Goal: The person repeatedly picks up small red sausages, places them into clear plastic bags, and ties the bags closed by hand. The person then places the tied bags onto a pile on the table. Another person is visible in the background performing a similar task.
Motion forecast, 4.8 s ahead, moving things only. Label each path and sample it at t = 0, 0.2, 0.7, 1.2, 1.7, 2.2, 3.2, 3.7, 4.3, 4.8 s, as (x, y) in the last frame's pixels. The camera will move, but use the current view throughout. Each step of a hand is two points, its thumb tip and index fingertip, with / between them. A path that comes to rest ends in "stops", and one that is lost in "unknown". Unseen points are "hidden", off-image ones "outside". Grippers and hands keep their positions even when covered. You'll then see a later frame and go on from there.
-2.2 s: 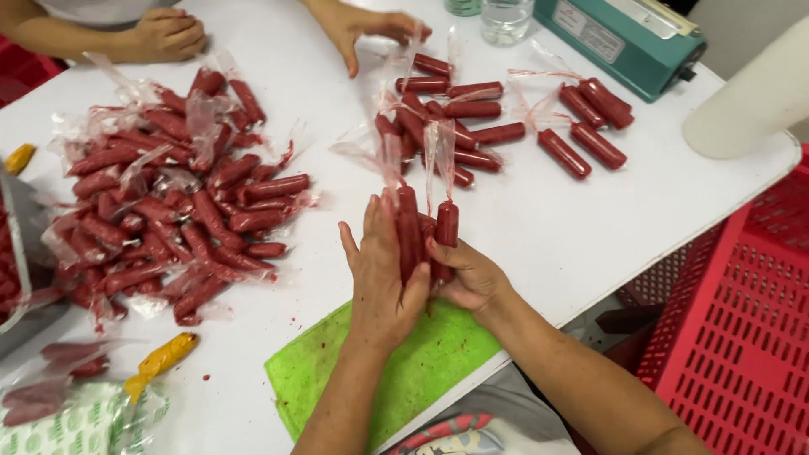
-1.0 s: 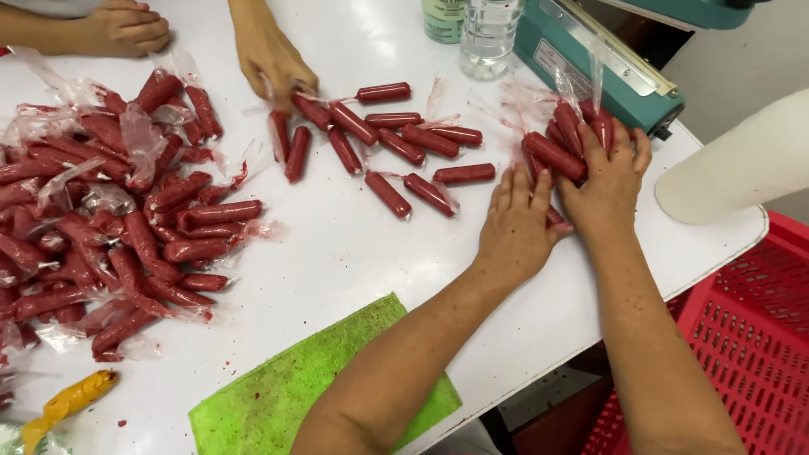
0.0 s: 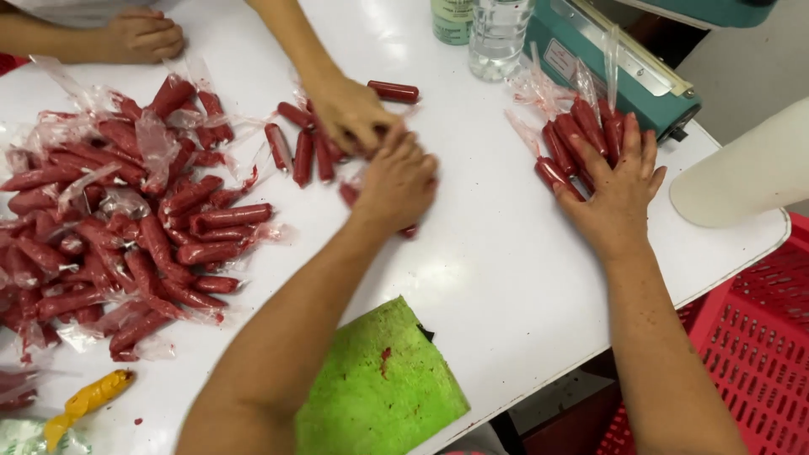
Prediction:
handful of tied red sausages: (377, 202) (304, 217) (304, 220) (295, 216) (281, 219) (391, 218) (439, 210) (416, 215) (424, 208) (423, 214)
left hand: (433, 178)/(428, 164) (357, 194)/(342, 187) (433, 269)/(459, 244) (305, 238)/(266, 194) (295, 227)/(277, 207) (391, 232)/(365, 188) (376, 184)/(344, 117) (270, 132)/(245, 117) (413, 200)/(397, 185) (300, 174)/(278, 137)
right hand: (558, 191)/(571, 138) (555, 186)/(570, 136) (579, 175)/(577, 158) (556, 185)/(548, 173) (404, 218)/(395, 206) (400, 214)/(397, 202) (436, 199)/(419, 170) (435, 216)/(397, 175) (434, 203)/(424, 192) (435, 210)/(420, 183)

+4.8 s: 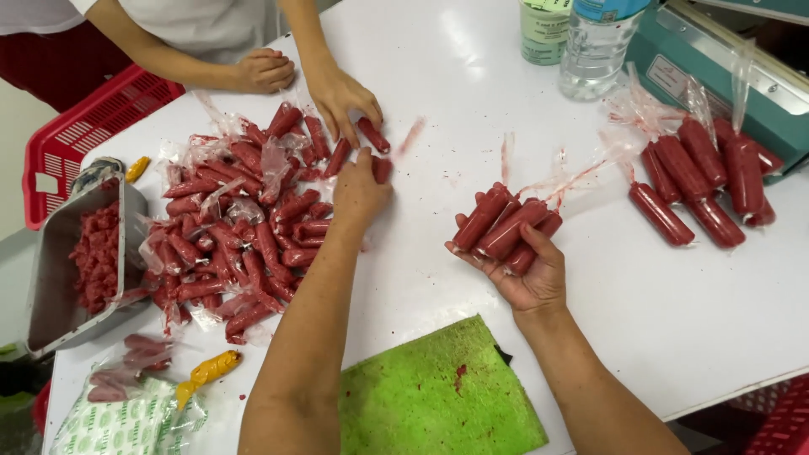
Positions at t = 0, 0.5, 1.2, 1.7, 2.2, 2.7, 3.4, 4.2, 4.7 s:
handful of tied red sausages: (508, 230) (791, 284) (660, 128) (638, 136) (618, 137) stops
red sausage in clear plastic: (379, 169) (508, 233) (584, 152) stops
green cloth: (423, 398) (423, 398) (423, 398) (423, 398) (418, 413) (362, 431) (345, 440) stops
red sausage in clear plastic: hidden hidden hidden hidden hidden hidden (222, 288) (252, 421) outside
left hand: (390, 187)/(373, 153) (522, 229)/(518, 207) (629, 175)/(606, 137) (600, 290)/(595, 236) outside/(384, 396) outside/(329, 419) (259, 304)/(264, 301) (287, 422)/(285, 369) outside
right hand: (523, 226)/(506, 200) (799, 281)/(778, 231) (640, 140)/(652, 88) (608, 146)/(622, 84) (449, 426)/(414, 377) outside/(350, 409) (374, 367)/(349, 330) (242, 393)/(232, 332) (315, 430)/(291, 434)

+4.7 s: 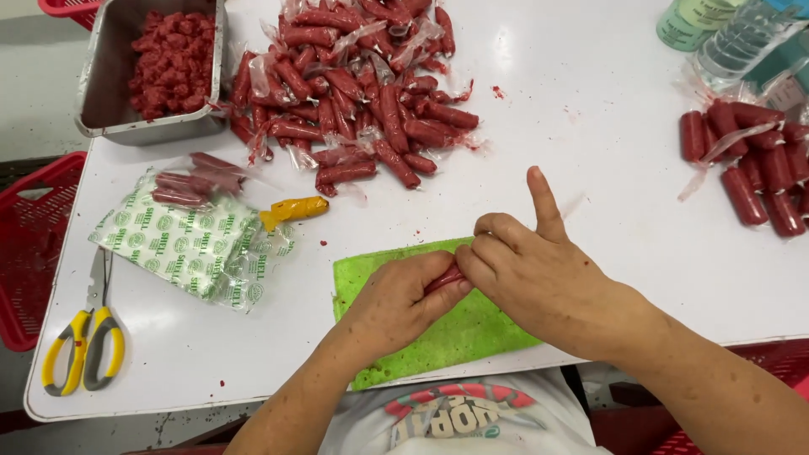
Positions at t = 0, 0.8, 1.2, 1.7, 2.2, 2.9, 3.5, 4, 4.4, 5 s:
red sausage in clear plastic: (442, 277) (412, 316) (345, 299) (365, 279) (384, 260) (412, 247) (433, 238) (440, 280) (436, 277) (456, 300)
left hand: (467, 284)/(438, 297) (417, 335)/(433, 322) (311, 293)/(327, 242) (248, 277)/(243, 274) (309, 238)/(318, 247) (417, 285)/(443, 301) (465, 271)/(469, 280) (449, 292)/(438, 268) (451, 295)/(432, 287) (449, 240)/(447, 236)
right hand: (506, 255)/(479, 255) (435, 261)/(452, 269) (337, 222)/(328, 225) (139, 57)/(22, 42) (347, 249)/(357, 270) (426, 318)/(427, 311) (458, 247)/(454, 251) (452, 283)/(446, 289) (437, 259)/(439, 252) (442, 258)/(434, 267)

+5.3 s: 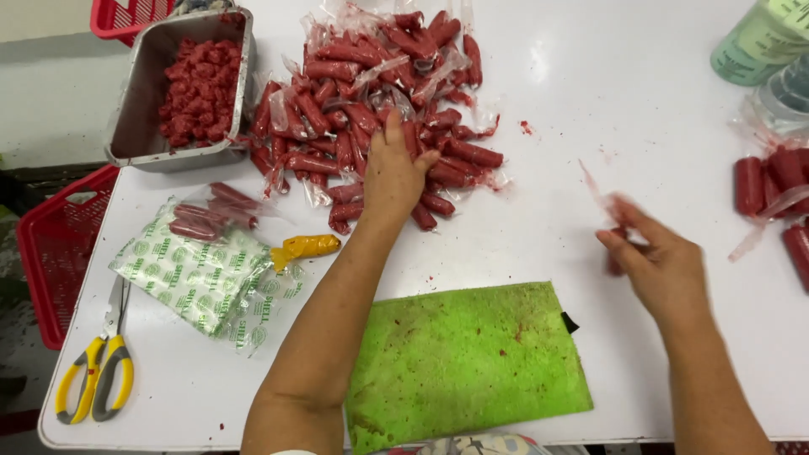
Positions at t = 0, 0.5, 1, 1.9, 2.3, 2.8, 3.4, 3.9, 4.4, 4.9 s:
red sausage in clear plastic: (617, 250) (715, 193) stops
red sausage in clear plastic: (408, 142) (437, 248) (464, 350) (425, 353) (365, 363) (257, 354) (250, 286) (406, 328) (446, 339) (423, 393)
left hand: (440, 158)/(404, 111) (434, 254)/(421, 202) (464, 344)/(463, 281) (443, 361)/(436, 330) (376, 396)/(405, 335) (260, 358)/(281, 351) (244, 280)/(254, 267) (417, 319)/(423, 317) (427, 407)/(442, 426) (445, 374)/(452, 365)
right hand: (598, 239)/(605, 212) (473, 308)/(481, 237) (538, 239)/(515, 251) (449, 329)/(451, 345) (411, 305)/(419, 322) (215, 148)/(251, 143) (273, 275)/(243, 278) (432, 328)/(436, 347) (437, 400)/(427, 395) (459, 361)/(459, 359)

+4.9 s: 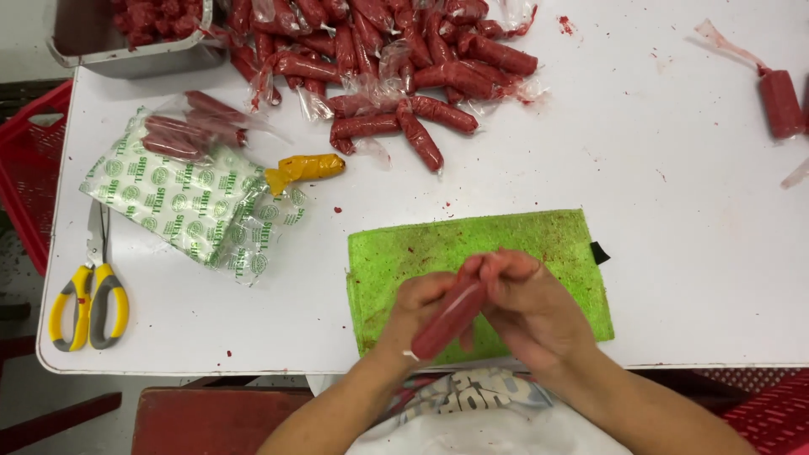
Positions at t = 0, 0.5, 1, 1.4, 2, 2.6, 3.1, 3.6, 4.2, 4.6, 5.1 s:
red sausage in clear plastic: (449, 317) (451, 240) (458, 265) (486, 236) (660, 134) (698, 112) stops
red sausage in clear plastic: (421, 140) (421, 140) (421, 140) (421, 140) (416, 134) (450, 266) (471, 207) (472, 224) (415, 389) (440, 218) (467, 265)
left hand: (467, 298)/(475, 289) (466, 257)/(458, 280) (488, 280)/(452, 265) (501, 226)/(509, 227) (443, 151)/(408, 83) (458, 277)/(437, 238) (511, 227)/(487, 168) (513, 232)/(544, 252) (467, 358)/(452, 362) (480, 259)/(486, 275) (492, 308)/(468, 263)
right hand: (487, 284)/(486, 282) (494, 248)/(475, 258) (484, 264)/(459, 256) (491, 237)/(490, 224) (616, 151)/(643, 100) (521, 186)/(446, 170) (501, 204)/(465, 216) (534, 232)/(503, 249) (526, 376)/(507, 394) (478, 236)/(476, 237) (474, 279)/(466, 287)

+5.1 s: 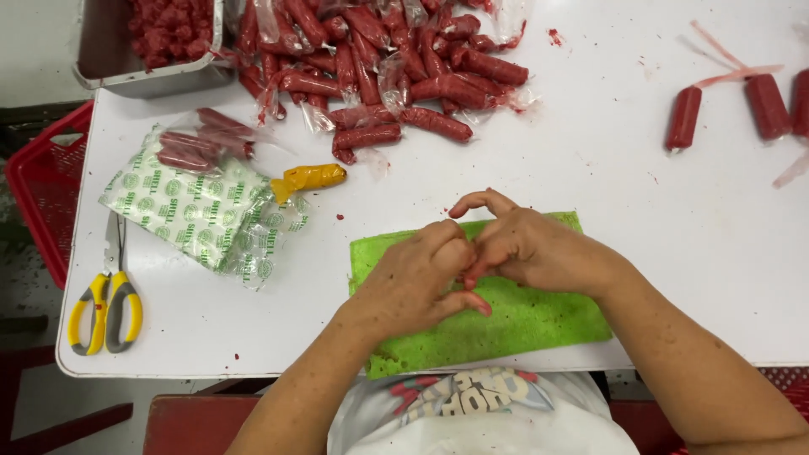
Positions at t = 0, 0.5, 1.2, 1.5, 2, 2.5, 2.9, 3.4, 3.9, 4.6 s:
red sausage in clear plastic: (465, 268) (433, 240) (603, 162) (636, 136) stops
red sausage in clear plastic: (437, 124) (437, 124) (437, 123) (475, 126) (435, 248) (448, 403) (434, 299) (454, 274) (462, 259) (548, 232)
left hand: (487, 306)/(463, 264) (448, 256)/(431, 227) (412, 88)/(380, 80) (491, 98)/(479, 95) (443, 248)/(448, 221) (438, 396)/(447, 404) (469, 283)/(473, 304) (454, 278)/(442, 263) (488, 301)/(455, 272) (449, 156)/(458, 149)
right hand: (470, 280)/(462, 287) (444, 262)/(459, 233) (581, 153)/(587, 127) (522, 130)/(505, 91) (477, 262)/(473, 268) (488, 394)/(475, 397) (464, 271)/(462, 266) (469, 284)/(464, 295) (459, 258)/(464, 240) (543, 190)/(529, 201)

